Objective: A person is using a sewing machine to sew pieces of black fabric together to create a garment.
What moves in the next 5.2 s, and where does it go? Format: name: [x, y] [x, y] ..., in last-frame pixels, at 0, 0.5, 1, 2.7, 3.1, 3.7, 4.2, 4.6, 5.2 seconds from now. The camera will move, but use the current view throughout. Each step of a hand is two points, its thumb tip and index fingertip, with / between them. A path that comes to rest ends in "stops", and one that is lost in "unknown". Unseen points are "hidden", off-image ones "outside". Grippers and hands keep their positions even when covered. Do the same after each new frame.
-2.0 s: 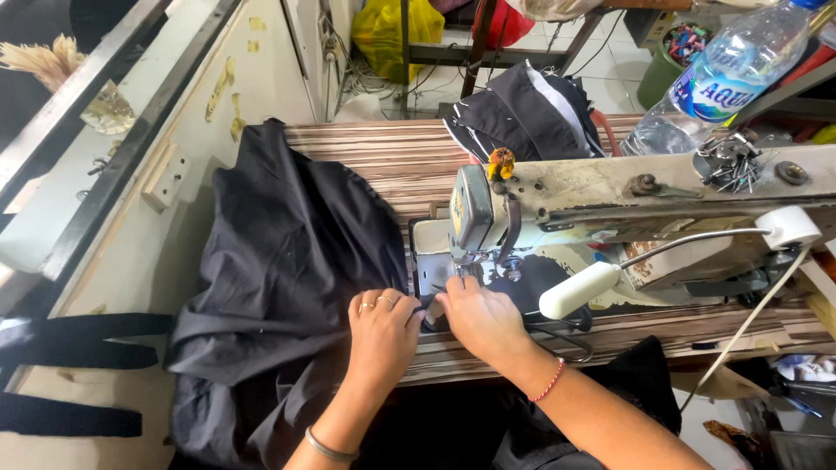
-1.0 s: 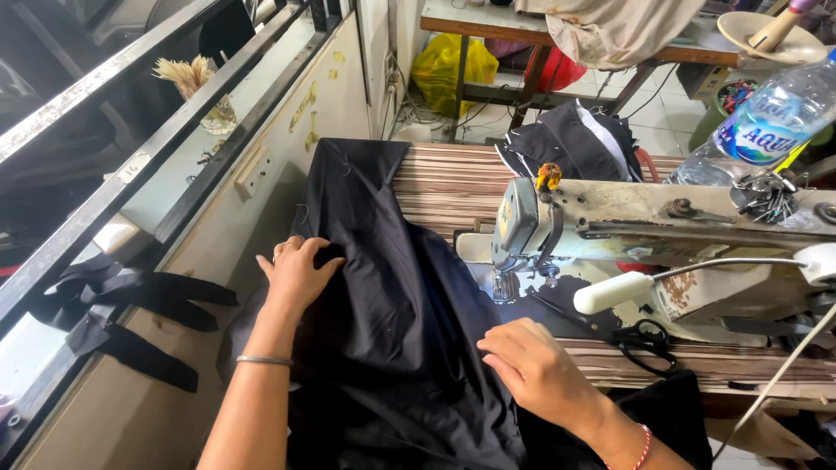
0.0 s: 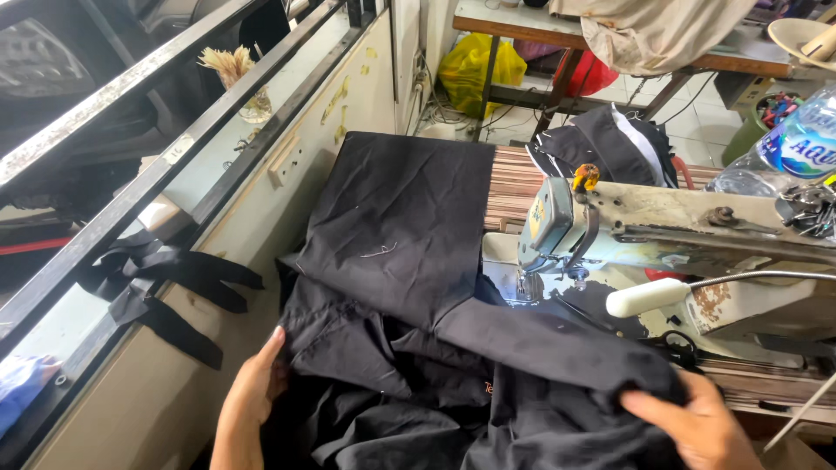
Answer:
large black garment: [438, 326] [258, 237] [364, 336] [378, 286] [429, 297] [425, 310] [444, 315] [437, 284] [416, 303]
left hand: [277, 332]/[281, 359] [29, 102]/[94, 56] [386, 259]/[398, 259] outside [414, 226]/[402, 200] [395, 232]/[372, 246] [366, 139]/[353, 106] [409, 78]/[396, 5] [356, 242]/[348, 206]
right hand: [641, 395]/[630, 361] [427, 407]/[405, 379] [420, 278]/[421, 229] unknown

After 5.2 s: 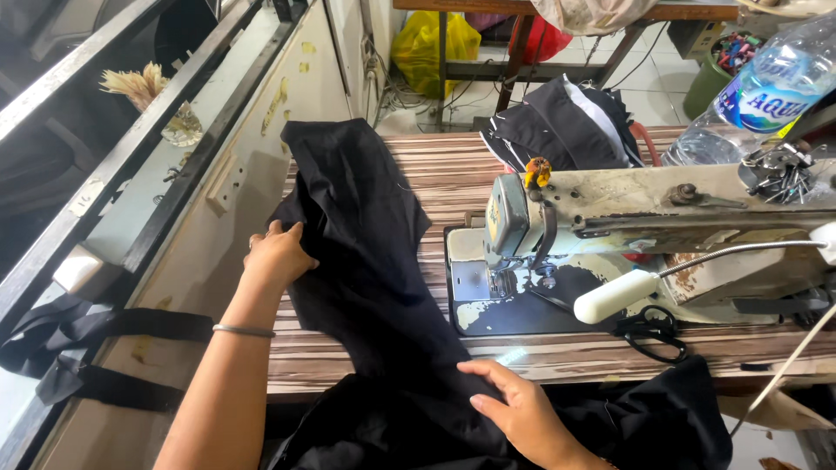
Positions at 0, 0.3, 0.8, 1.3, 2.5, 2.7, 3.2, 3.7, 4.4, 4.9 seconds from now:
large black garment: [385, 313] [385, 327] [397, 322] [400, 334] [409, 340] [411, 343] [410, 349] [411, 351] [391, 297] [406, 316]
black scissors: [627, 326] [627, 326] [627, 326] [621, 316] [591, 334] [596, 337] [595, 343] [599, 358] [620, 324] [622, 331]
left hand: [313, 256]/[299, 216] [416, 275]/[412, 240] [482, 362]/[472, 314] [471, 272]/[466, 255] [467, 269]/[468, 255] [463, 267]/[464, 261] [461, 265]/[461, 259] [460, 263]/[460, 257] [488, 399]/[441, 345] [423, 223]/[412, 172]
right hand: [475, 397]/[459, 367] [474, 412]/[456, 384] [540, 372]/[538, 364] [545, 297]/[543, 290] [489, 311]/[503, 314] [490, 314]/[506, 317] [488, 329]/[503, 329] [489, 344]/[505, 344] [526, 287]/[530, 280] [483, 389]/[495, 374]

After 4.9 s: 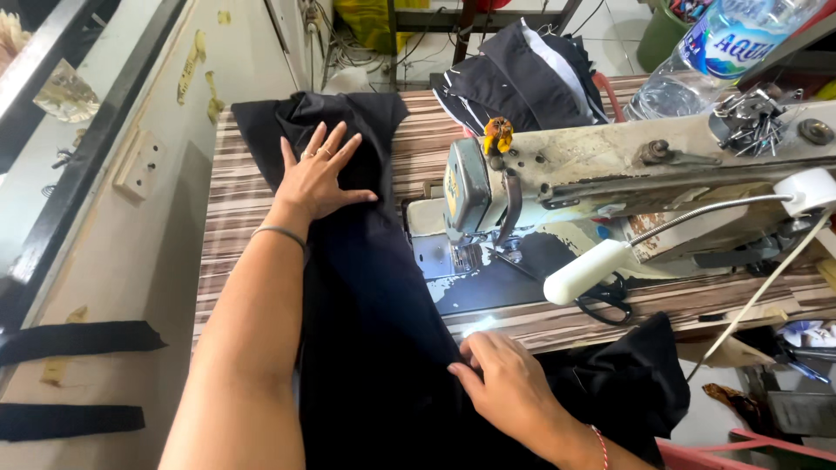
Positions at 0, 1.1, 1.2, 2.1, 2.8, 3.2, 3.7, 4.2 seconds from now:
large black garment: [366, 300] [356, 308] [358, 307] [335, 313] [340, 329] [338, 330] [338, 333] [337, 339]
black scissors: [585, 294] [585, 294] [585, 294] [585, 293] [574, 314] [573, 307] [581, 310] [595, 328]
left hand: [377, 197]/[359, 140] [366, 250]/[364, 193] [364, 249]/[362, 190] [488, 389]/[451, 335] [458, 393]/[480, 373] stops

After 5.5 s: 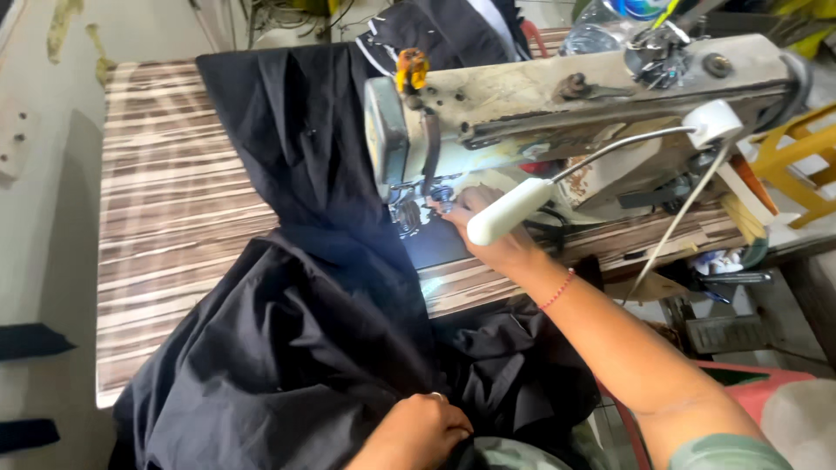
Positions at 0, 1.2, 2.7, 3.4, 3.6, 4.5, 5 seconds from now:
large black garment: [320, 307] [342, 292] [115, 183] stops
black fabric panel: hidden [826, 337] [222, 140] outside outside outside [264, 328]
left hand: [464, 434]/[473, 432] [393, 392]/[374, 327] outside unknown
right hand: [449, 213]/[439, 204] outside/[813, 225] outside outside outside [299, 102]/[274, 100] [412, 410]/[427, 404]

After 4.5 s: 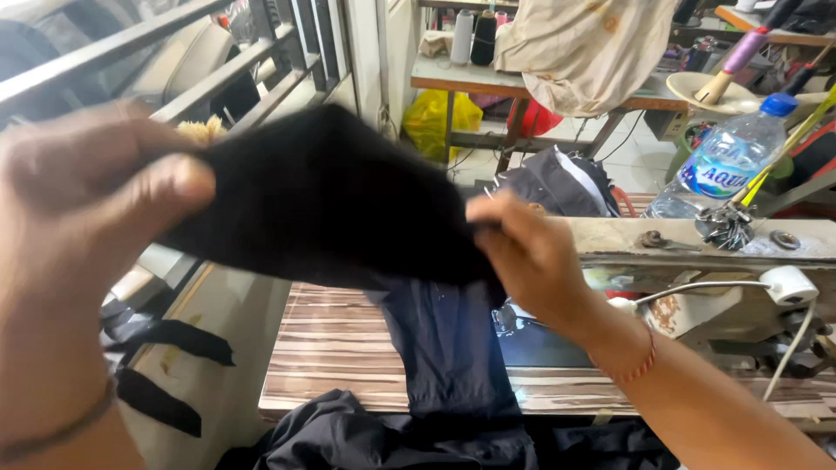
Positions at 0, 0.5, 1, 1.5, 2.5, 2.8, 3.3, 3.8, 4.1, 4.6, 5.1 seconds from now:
large black garment: [451, 372] [451, 372] [451, 372] [451, 372] [451, 372] [451, 372] [451, 372] [451, 372] [451, 372] [451, 372] [379, 237]
black fabric panel: [333, 202] [389, 376] [391, 377] [392, 382] [387, 384] [378, 366] [411, 437] [405, 423] [428, 412] [388, 353] [424, 355]
left hand: [205, 151]/[195, 174] [309, 353]/[282, 363] [281, 323]/[272, 323] [273, 313]/[249, 307] [239, 322]/[215, 302] [404, 303]/[406, 275] [413, 375]/[386, 334] [445, 425]/[462, 411] [457, 376]/[455, 379] [423, 255]/[420, 256] [469, 275]/[472, 263]
right hand: [490, 228]/[478, 226] outside [519, 386]/[522, 384] [539, 398]/[546, 403] [539, 406]/[531, 379] [482, 408]/[460, 402] [511, 456]/[499, 420] [501, 449]/[483, 436] [502, 381]/[506, 347] [422, 382]/[447, 390] [433, 359]/[452, 356]

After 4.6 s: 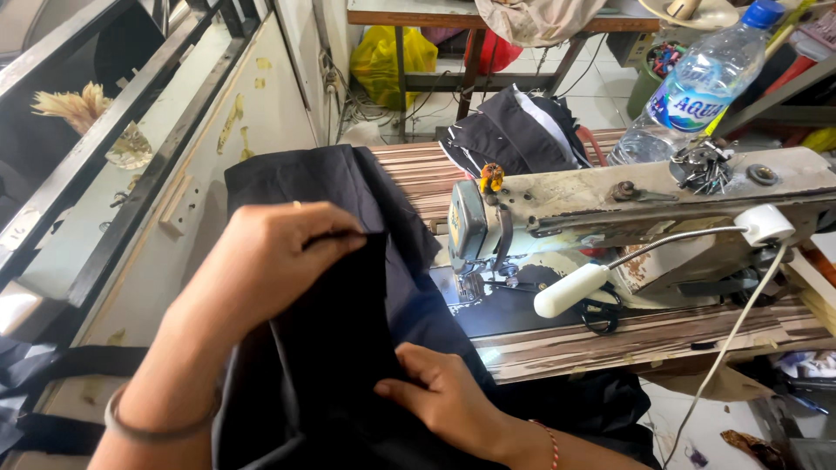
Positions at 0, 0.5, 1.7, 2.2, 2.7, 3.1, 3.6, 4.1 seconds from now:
large black garment: [340, 183] [308, 227] [340, 264] [334, 269] [332, 262] [331, 249] [331, 246] [342, 262]
black fabric panel: [333, 359] [388, 333] [377, 396] [365, 423] [361, 419] [370, 403] [370, 404] [394, 403]
left hand: [361, 241]/[358, 241] [430, 241]/[431, 227] [384, 332]/[399, 321] [383, 364]/[386, 355] [386, 346]/[387, 340] [389, 333]/[372, 307] [389, 327]/[373, 294] [417, 307]/[415, 291]
right hand: [381, 379]/[408, 385] [398, 338]/[418, 332] [418, 362]/[427, 373] [400, 377]/[410, 383] [396, 375]/[413, 382] [400, 370]/[423, 377] [401, 366]/[428, 370] [437, 376]/[453, 339]

